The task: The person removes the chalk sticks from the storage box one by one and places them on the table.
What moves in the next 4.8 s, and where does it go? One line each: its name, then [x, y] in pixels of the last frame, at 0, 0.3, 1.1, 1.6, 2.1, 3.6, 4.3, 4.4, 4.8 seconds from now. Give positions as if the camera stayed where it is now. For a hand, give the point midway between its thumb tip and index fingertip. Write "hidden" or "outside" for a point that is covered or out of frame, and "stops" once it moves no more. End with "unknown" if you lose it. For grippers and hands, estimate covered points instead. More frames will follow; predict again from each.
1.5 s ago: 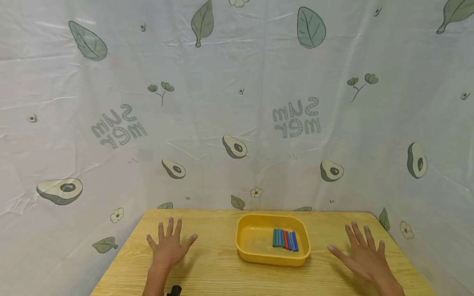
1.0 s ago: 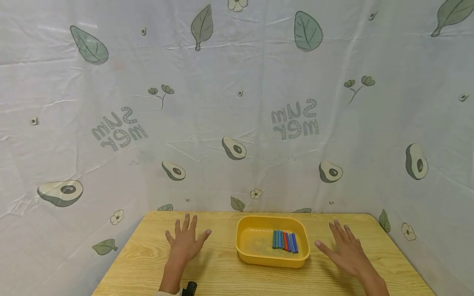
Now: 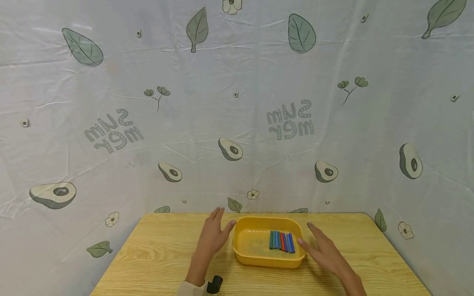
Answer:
green chalk stick: [271, 239] [271, 239] [271, 239] [271, 239] [271, 239] [269, 242] [244, 218] [240, 217] [225, 219]
left hand: [234, 215] [243, 216] [265, 222] [271, 225] [274, 227] [275, 237] [249, 213] [245, 212] [229, 215]

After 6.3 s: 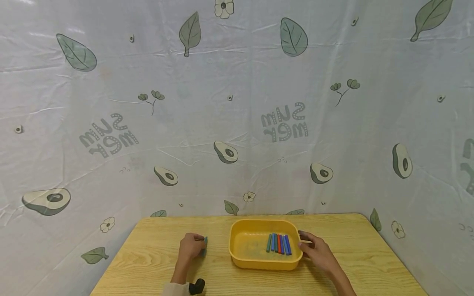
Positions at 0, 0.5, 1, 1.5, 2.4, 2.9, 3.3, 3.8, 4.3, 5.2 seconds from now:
left hand: [209, 242] [209, 242] [209, 233] [222, 221] [256, 222] [267, 228] [273, 233] [275, 240] stops

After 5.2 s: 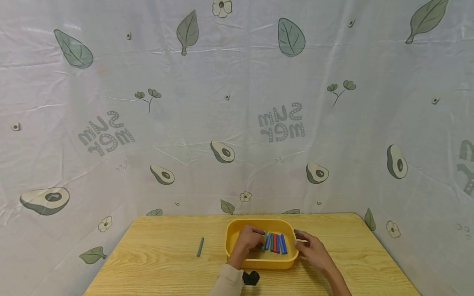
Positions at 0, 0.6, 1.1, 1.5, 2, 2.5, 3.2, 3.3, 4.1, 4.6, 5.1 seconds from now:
green chalk stick: [264, 241] [254, 233] [240, 227] [226, 224] [207, 229] [197, 234] [196, 243] [196, 244] stops
left hand: [270, 238] [260, 229] [245, 224] [230, 223] [211, 227] [200, 232] [198, 241] [198, 241] [199, 243] [199, 242] [202, 235]

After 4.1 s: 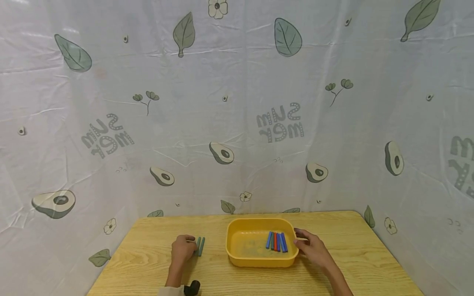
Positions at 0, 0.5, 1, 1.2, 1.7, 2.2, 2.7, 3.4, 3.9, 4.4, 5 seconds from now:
left hand: [200, 243] [200, 242] [203, 235] [206, 231] [221, 221] [237, 216] [251, 220] [268, 226] [274, 230] [276, 236] [274, 237]

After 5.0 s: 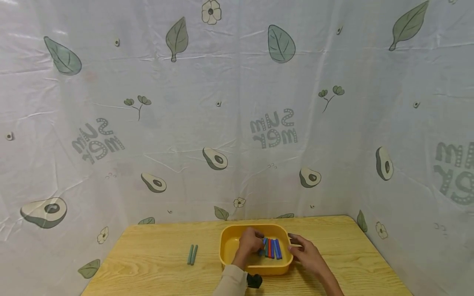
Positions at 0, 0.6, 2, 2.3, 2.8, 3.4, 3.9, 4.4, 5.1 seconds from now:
light blue chalk stick: [263, 247] [256, 241] [226, 233] [219, 233] [207, 238] [191, 241] [185, 247] [185, 252] [185, 254]
left hand: [268, 243] [262, 237] [232, 229] [224, 229] [212, 232] [196, 236] [190, 242] [190, 248] [189, 250]

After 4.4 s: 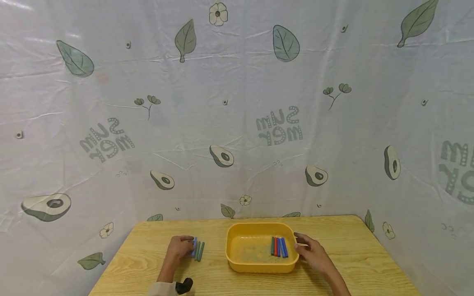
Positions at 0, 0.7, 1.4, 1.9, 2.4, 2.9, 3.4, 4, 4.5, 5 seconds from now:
left hand: [198, 243] [198, 245] [201, 237] [215, 228] [229, 224] [242, 228] [252, 226] [266, 230] [275, 235] [280, 240]

